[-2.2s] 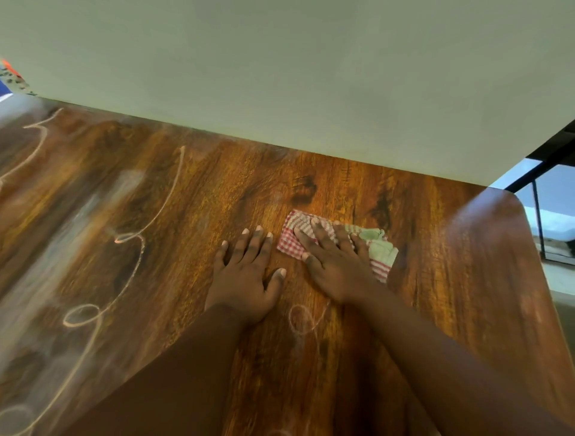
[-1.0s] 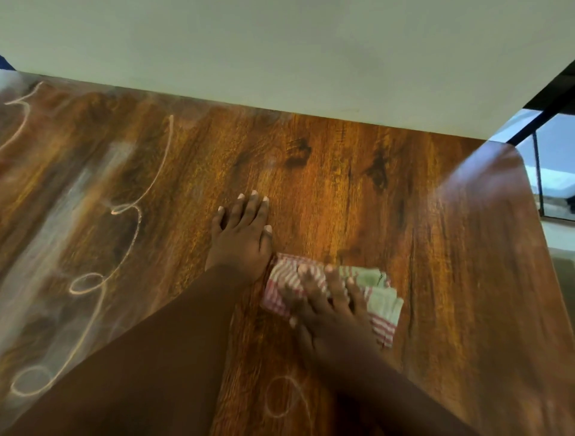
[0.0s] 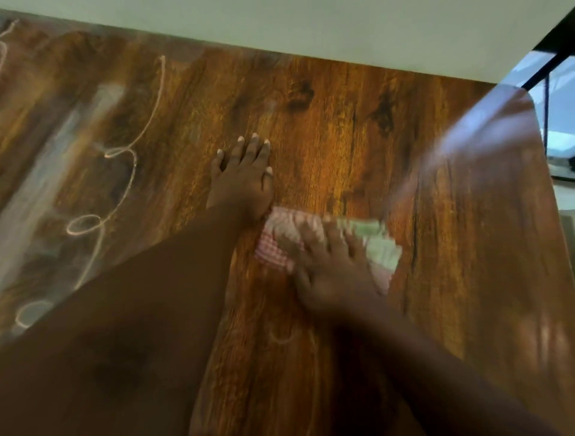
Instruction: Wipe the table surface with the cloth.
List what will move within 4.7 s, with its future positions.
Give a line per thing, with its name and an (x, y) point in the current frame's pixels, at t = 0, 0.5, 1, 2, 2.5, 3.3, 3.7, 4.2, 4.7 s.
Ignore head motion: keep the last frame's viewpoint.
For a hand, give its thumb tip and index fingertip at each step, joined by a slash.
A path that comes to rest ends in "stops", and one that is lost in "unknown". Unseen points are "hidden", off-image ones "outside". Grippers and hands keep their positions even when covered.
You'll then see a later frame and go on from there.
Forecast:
red checked and green cloth: (329, 247) (320, 381) (322, 294) outside outside outside outside outside outside
left hand: (266, 167)/(263, 139) (269, 176)/(269, 141) (225, 305)/(232, 259) (226, 292)/(232, 254) (222, 299)/(228, 259) (223, 295)/(232, 254) stops
right hand: (288, 261)/(280, 223) (274, 415)/(259, 362) (275, 304)/(273, 264) outside outside outside outside outside outside

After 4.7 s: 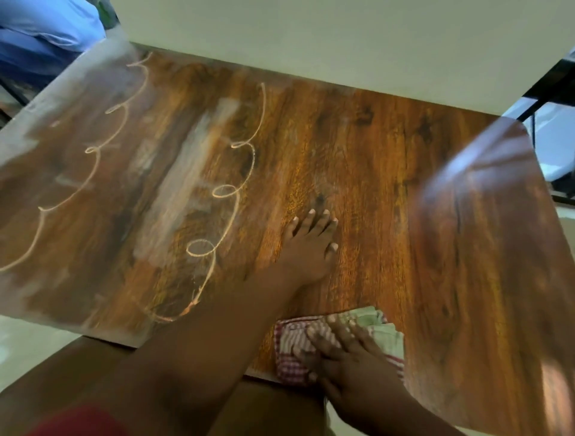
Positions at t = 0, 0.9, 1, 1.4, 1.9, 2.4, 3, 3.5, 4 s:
red checked and green cloth: (340, 348) (347, 229) (341, 254) (346, 177) (354, 185) (355, 185) (352, 148) (348, 105) (347, 92)
left hand: (333, 242)/(334, 217) (295, 207)/(288, 179) (295, 207)/(288, 179) (296, 207)/(289, 179) (298, 208)/(291, 182) (310, 160)/(306, 139) (311, 154)/(302, 130) (317, 140)/(299, 118) (317, 139)/(299, 116)
right hand: (314, 381)/(299, 361) (316, 236)/(309, 214) (315, 269)/(303, 245) (322, 181)/(319, 162) (329, 191)/(325, 171) (329, 197)/(318, 187) (330, 158)/(321, 141) (327, 110)/(322, 98) (325, 96)/(321, 84)

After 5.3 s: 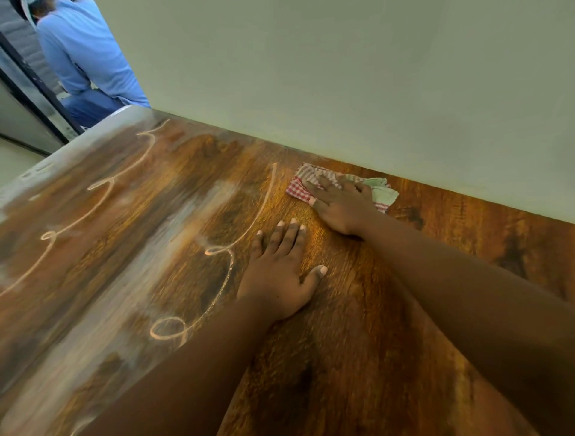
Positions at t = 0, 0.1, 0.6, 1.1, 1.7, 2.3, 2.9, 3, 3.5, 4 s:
red checked and green cloth: (342, 189) (343, 182) (337, 191) (318, 250) (316, 250) (297, 303) outside (246, 378) outside outside
left hand: (323, 262)/(304, 220) (322, 263)/(303, 221) (322, 260)/(294, 213) (286, 326)/(264, 267) (262, 351)/(245, 286) (197, 363)/(209, 292) (178, 345)/(194, 296) (178, 339)/(194, 292) (142, 326)/(160, 286) (141, 323)/(162, 286)
right hand: (311, 197)/(305, 178) (312, 188)/(308, 170) (304, 197)/(303, 176) (281, 260)/(278, 230) (278, 256)/(279, 229) (255, 307)/(262, 273) outside/(172, 388) (203, 370)/(211, 327) outside outside

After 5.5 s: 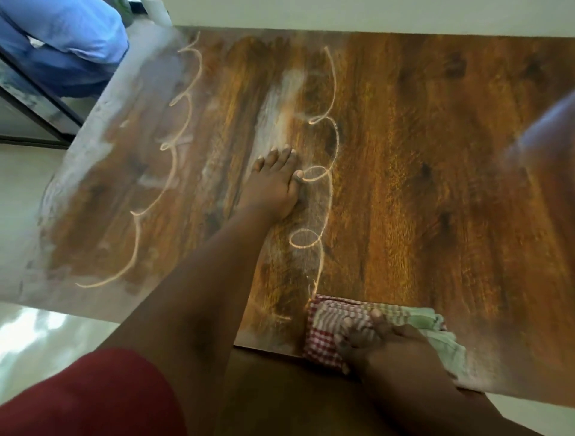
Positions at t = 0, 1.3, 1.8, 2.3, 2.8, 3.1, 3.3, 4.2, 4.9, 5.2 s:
red checked and green cloth: (382, 338) (334, 337) (329, 168) (322, 323) (311, 310) (322, 255) (319, 239) (296, 290) (284, 271) (284, 213)
left hand: (296, 170)/(292, 149) (275, 187)/(279, 160) (274, 185)/(277, 158) (272, 185)/(276, 159) (272, 184)/(277, 161) (272, 186)/(277, 160) (272, 187)/(277, 161) (272, 186)/(279, 161) (271, 169)/(283, 151) (277, 153)/(286, 129)
right hand: (346, 378)/(324, 342) (316, 354)/(296, 331) (312, 168)/(301, 163) (309, 354)/(292, 344) (289, 339)/(280, 322) (303, 272)/(303, 252) (292, 250)/(285, 237) (269, 305)/(269, 299) (282, 256)/(325, 242) (273, 205)/(306, 178)

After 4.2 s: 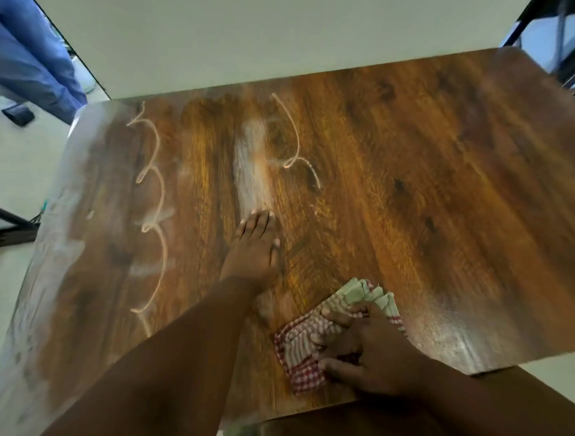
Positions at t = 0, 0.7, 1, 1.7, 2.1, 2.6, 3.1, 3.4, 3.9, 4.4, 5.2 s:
red checked and green cloth: (337, 334) (316, 318) (295, 262) (287, 202) (285, 191) (293, 240) (292, 149) (296, 173) (282, 118) (279, 135) (293, 103)
left hand: (275, 238)/(270, 211) (267, 222)/(270, 200) (267, 204)/(266, 179) (263, 177)/(264, 154) (261, 176)/(264, 153) (261, 176)/(261, 152) (249, 139)/(237, 116) (247, 137)/(236, 117) (246, 134)/(237, 113) stops
right hand: (320, 360)/(312, 352) (309, 304)/(345, 278) (281, 256)/(304, 222) (276, 200)/(287, 178) (271, 168)/(288, 145) (275, 227)/(280, 196) (274, 133)/(282, 112) (277, 163)/(276, 136) (264, 108)/(264, 83) (268, 131)/(276, 104) (279, 98)/(289, 80)

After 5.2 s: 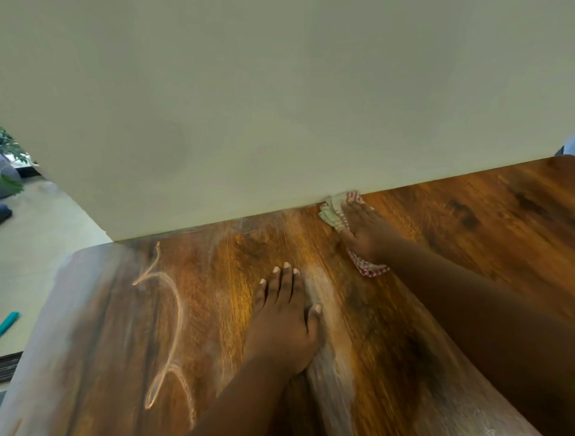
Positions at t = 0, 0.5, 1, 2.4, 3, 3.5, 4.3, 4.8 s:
red checked and green cloth: (356, 233) (294, 238) (275, 247) outside outside outside outside outside
left hand: (316, 303)/(296, 262) (318, 301)/(292, 262) (309, 300)/(274, 259) (306, 304)/(286, 261) (307, 297)/(288, 264) (321, 318)/(305, 278) outside outside
right hand: (338, 228)/(345, 203) (281, 234)/(289, 208) (264, 248)/(257, 219) outside outside/(347, 374) outside outside outside

